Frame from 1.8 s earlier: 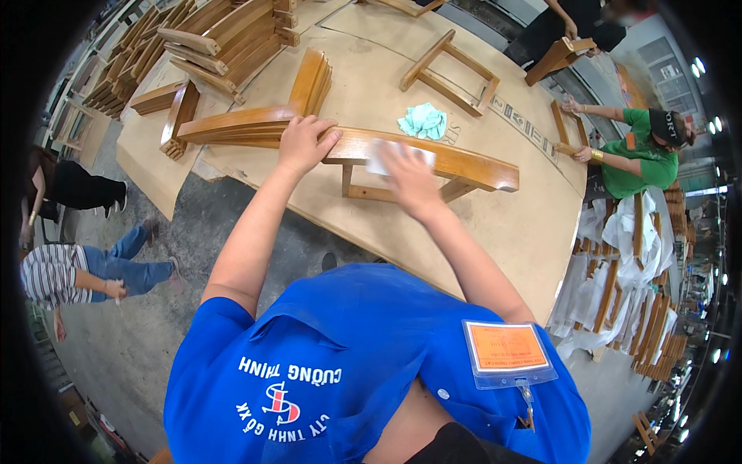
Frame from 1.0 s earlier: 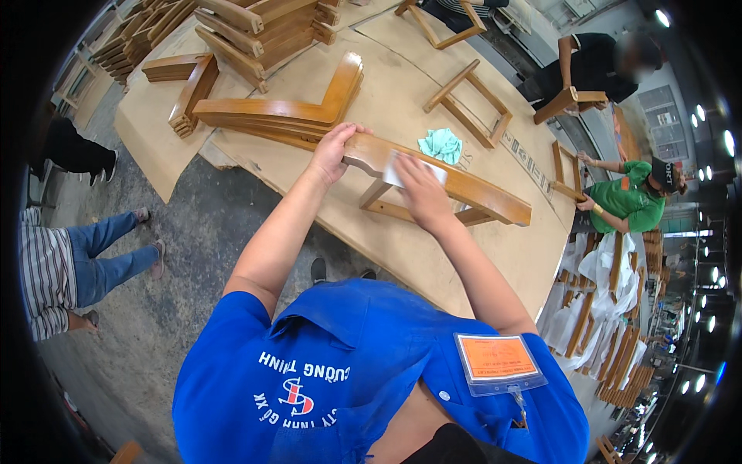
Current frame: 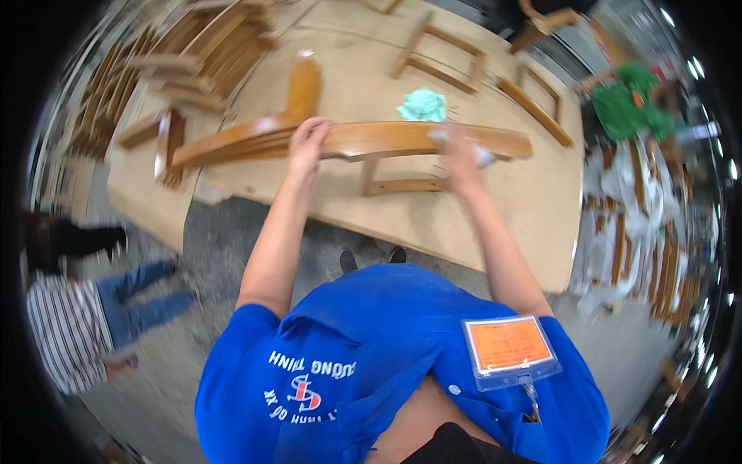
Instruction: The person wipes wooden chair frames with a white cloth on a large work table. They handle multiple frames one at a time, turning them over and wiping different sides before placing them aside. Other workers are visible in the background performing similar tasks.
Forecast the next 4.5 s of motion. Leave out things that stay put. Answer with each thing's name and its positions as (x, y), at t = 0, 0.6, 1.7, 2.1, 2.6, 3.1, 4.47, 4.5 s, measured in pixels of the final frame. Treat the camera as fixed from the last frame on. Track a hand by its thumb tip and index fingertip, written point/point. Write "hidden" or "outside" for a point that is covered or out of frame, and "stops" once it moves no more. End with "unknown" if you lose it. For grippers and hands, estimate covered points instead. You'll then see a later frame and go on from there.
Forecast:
wooden chair frame with curved rail: (412, 148) (433, 157) (426, 162) (436, 167) (448, 163) (443, 148) (497, 167) (504, 168)
white wiping cloth: (461, 146) (469, 160) (439, 149) (526, 159) (538, 205) (515, 266) (517, 219) (517, 209)
left hand: (325, 123)/(328, 120) (327, 142)/(324, 135) (307, 147)/(315, 140) (306, 143)/(308, 141) (385, 153)/(387, 117) (380, 143)/(383, 111) (423, 175)/(428, 135) (423, 171)/(430, 129)
right hand: (451, 148)/(446, 132) (464, 164)/(471, 144) (436, 158)/(431, 143) (527, 167)/(530, 160) (539, 215)/(543, 203) (507, 269)/(520, 258) (521, 209)/(509, 201) (526, 198)/(509, 192)

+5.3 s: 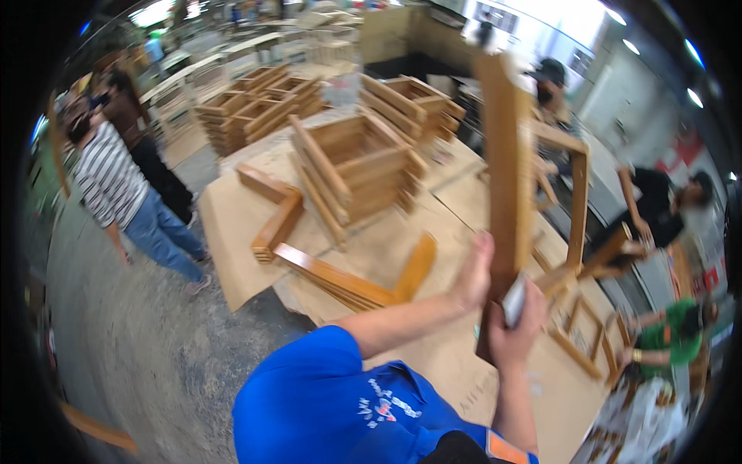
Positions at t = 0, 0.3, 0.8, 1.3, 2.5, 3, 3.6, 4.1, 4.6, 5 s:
wooden chair frame with curved rail: (516, 191) (518, 173) (485, 134) (401, 99) (368, 134) stops
white wiping cloth: (514, 302) (593, 248) (573, 190) (513, 319) hidden hidden (480, 454) (471, 447) outside outside
left hand: (484, 233)/(498, 226) (521, 240)/(537, 174) (433, 211)/(449, 197) (388, 145)/(389, 132) (367, 161)/(368, 147) (377, 378)/(375, 375) (399, 418)/(395, 412) (399, 404)/(396, 397) (413, 398)/(410, 392) (415, 396)/(413, 394)
right hand: (495, 307)/(528, 275) (570, 257)/(578, 240) (555, 199)/(559, 189) (504, 317)/(507, 310) (440, 430)/(444, 421) (447, 428)/(452, 416) outside/(485, 444) (462, 454)/(473, 437) outside outside

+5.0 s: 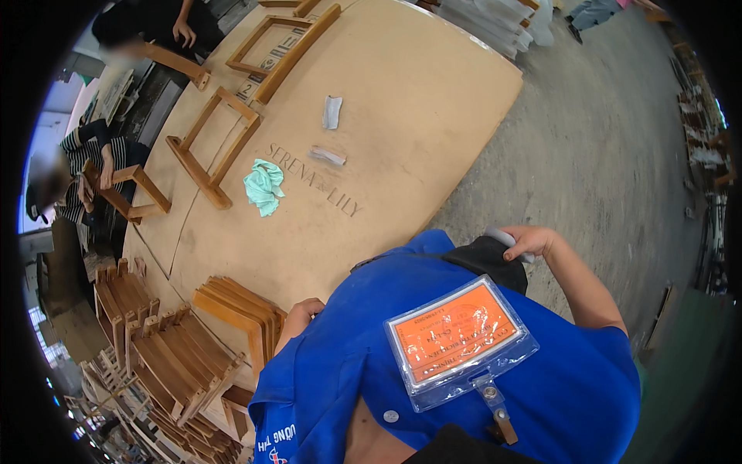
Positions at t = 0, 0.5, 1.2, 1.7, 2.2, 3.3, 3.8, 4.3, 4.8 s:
white wiping cloth: (506, 240) (503, 242) (503, 239) (491, 226) (457, 198) (393, 122) (271, 181) (273, 207) (276, 257)
wooden chair frame with curved rail: (174, 64) (174, 64) (174, 64) (174, 64) (174, 64) (191, 148) (260, 216) (273, 208) (283, 202)
left hand: (329, 318)/(329, 314) (330, 320)/(328, 316) (326, 306)/(319, 308) (341, 298)/(341, 295) (288, 184)/(294, 189) (183, 231)/(195, 201) (252, 301)/(266, 274) (233, 294)/(255, 269) (249, 286)/(261, 270)
right hand: (504, 259)/(484, 244) (503, 265)/(484, 248) (503, 265)/(481, 245) (497, 243)/(479, 235) (455, 211)/(447, 208) (392, 120)/(382, 115) (280, 184)/(257, 200) (291, 225)/(266, 234) (298, 276)/(273, 290)

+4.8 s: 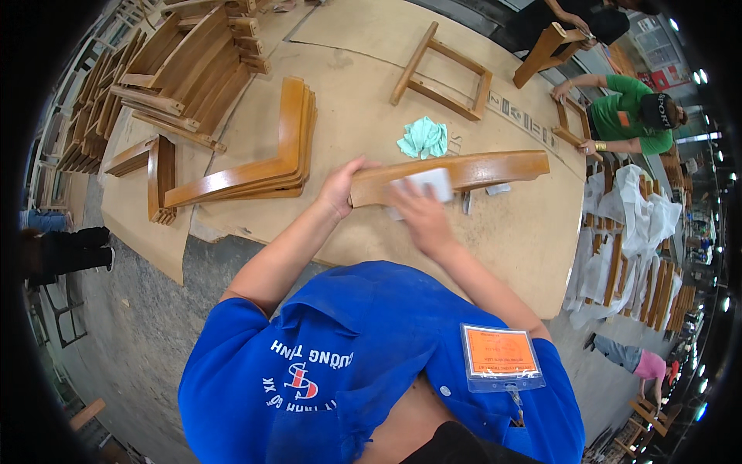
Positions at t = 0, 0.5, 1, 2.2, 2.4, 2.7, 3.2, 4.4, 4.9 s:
white wiping cloth: (422, 189) (388, 193) (414, 188) (441, 186) (493, 181) (438, 172) (497, 173) (532, 180) (509, 177)
wooden chair frame with curved rail: (450, 176) (450, 177) (450, 174) (451, 174) (451, 171) (451, 169) (450, 169) (478, 178) (478, 175)
left hand: (361, 155)/(378, 165) (356, 151)/(380, 164) (352, 148)/(380, 161) (350, 149)/(375, 162) (349, 143)/(375, 156) (344, 144)/(375, 153) (359, 150)/(376, 156) (404, 184)/(394, 160) (402, 180)/(392, 158)
right hand: (402, 213)/(384, 192) (389, 221)/(372, 202) (391, 215)/(374, 194) (429, 204)/(412, 183) (467, 185)/(461, 161) (418, 190)/(407, 165) (476, 178)/(468, 155) (512, 165)/(521, 150) (500, 176)/(504, 158)

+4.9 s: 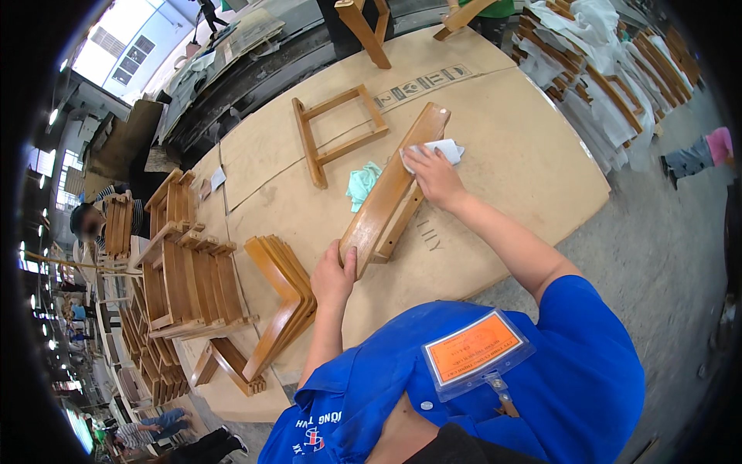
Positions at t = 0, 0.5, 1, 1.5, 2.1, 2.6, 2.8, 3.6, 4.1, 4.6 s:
white wiping cloth: (434, 153) (438, 152) (463, 118) (437, 158) (383, 228) (394, 212) (472, 140) (324, 192) (363, 199) (352, 178)
wooden chair frame with curved rail: (394, 191) (390, 191) (397, 191) (394, 189) (397, 185) (388, 196) (388, 203) (317, 196) (364, 202) (353, 199)
left hand: (353, 250)/(336, 241) (346, 246)/(333, 239) (352, 249)/(338, 240) (347, 244)/(335, 237) (338, 246)/(334, 238) (342, 266)/(337, 255) (341, 272)/(342, 262) (287, 184)/(302, 181) (252, 158)/(268, 159) (244, 127)/(256, 141)
right hand: (426, 161)/(414, 146) (424, 171)/(407, 158) (450, 146)/(434, 129) (425, 178)/(405, 163) (382, 250)/(364, 242) (390, 236)/(368, 230) (448, 140)/(437, 126) (330, 214)/(323, 178) (370, 215)/(367, 185) (347, 200)/(358, 168)

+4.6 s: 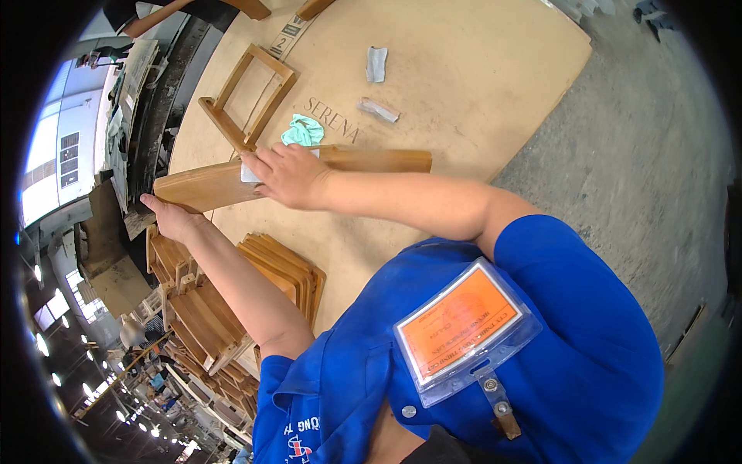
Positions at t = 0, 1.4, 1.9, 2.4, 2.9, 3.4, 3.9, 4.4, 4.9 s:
white wiping cloth: (257, 169) (330, 239) (328, 246) (361, 203) (329, 251) (332, 277) (300, 262) (276, 233) (278, 204)
wooden chair frame with curved rail: (284, 174) (287, 216) (292, 213) (295, 215) (293, 217) (290, 211) (281, 200) (269, 185) (259, 189)
left hand: (143, 197)/(166, 190) (230, 315)/(249, 321) (247, 319)/(265, 327) (259, 322)/(275, 331) (265, 317)/(280, 329) (250, 302)/(267, 313) (232, 279)/(206, 262) (249, 253)/(205, 239) (251, 234)/(207, 223)
right hand: (266, 193)/(257, 156) (340, 248)/(321, 246) (344, 256)/(321, 254) (358, 222)/(357, 219) (348, 244)/(332, 237) (341, 281)/(312, 276) (320, 290)/(285, 289) (279, 238)/(273, 228) (283, 221)/(293, 220)

